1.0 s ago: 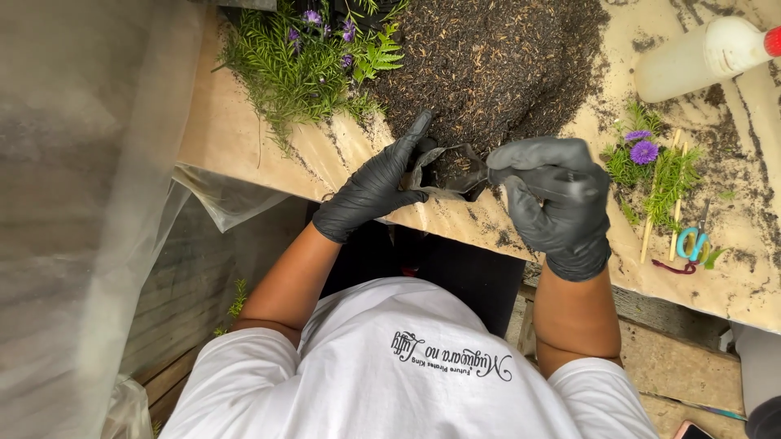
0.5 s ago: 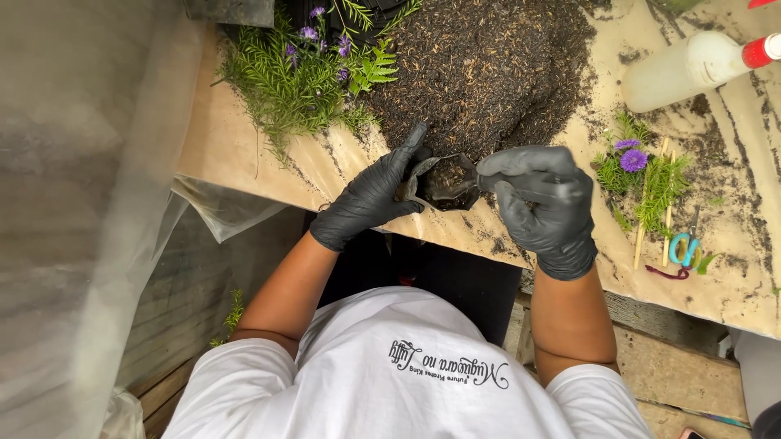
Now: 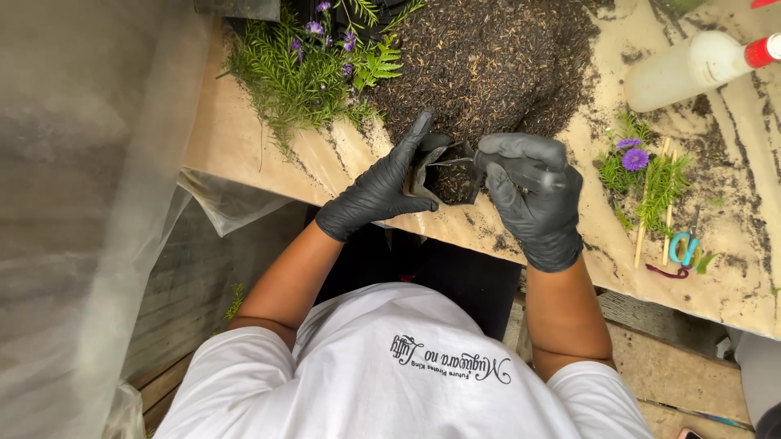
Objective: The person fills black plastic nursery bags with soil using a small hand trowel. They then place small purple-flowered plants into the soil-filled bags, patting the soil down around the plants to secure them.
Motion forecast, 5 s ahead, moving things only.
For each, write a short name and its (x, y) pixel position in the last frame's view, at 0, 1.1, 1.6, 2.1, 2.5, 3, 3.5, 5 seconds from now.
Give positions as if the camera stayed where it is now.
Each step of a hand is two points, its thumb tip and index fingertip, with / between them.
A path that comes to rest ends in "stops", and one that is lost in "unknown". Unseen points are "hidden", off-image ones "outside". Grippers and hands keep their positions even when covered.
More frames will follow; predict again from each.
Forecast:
small black hand trowel: (498, 166) (599, 213) (567, 182) (597, 177) (599, 164) (566, 161) (548, 154) (648, 166)
left hand: (449, 213)/(435, 120) (432, 206)/(434, 120) (444, 206)/(441, 128) (439, 204)/(435, 120) (437, 205)/(434, 123) (438, 203)/(433, 121) (439, 204)/(434, 118) (434, 208)/(436, 124)
right hand: (490, 165)/(501, 150) (648, 221)/(640, 219) (609, 186)/(599, 179) (647, 190)/(626, 188) (656, 175)/(630, 174) (625, 160)/(611, 152) (600, 145)/(594, 136) (690, 190)/(706, 181)

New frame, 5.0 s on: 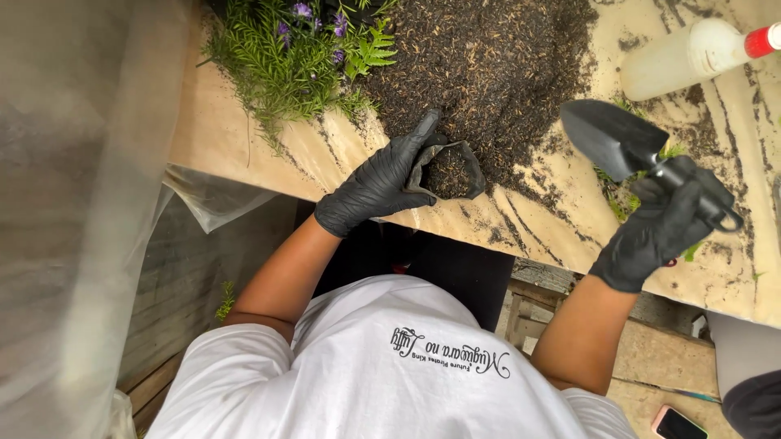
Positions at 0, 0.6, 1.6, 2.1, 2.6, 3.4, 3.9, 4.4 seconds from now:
small black hand trowel: (647, 161) (584, 155) (590, 165) (551, 157) (522, 171) (512, 214) (510, 195) (502, 210)
right hand: (688, 186)/(704, 177) (626, 165)/(623, 164) (644, 165)/(629, 170) (602, 137)/(599, 140) (554, 167)/(564, 157) (543, 228)/(551, 231) (543, 207)/(544, 208) (534, 230)/(532, 224)

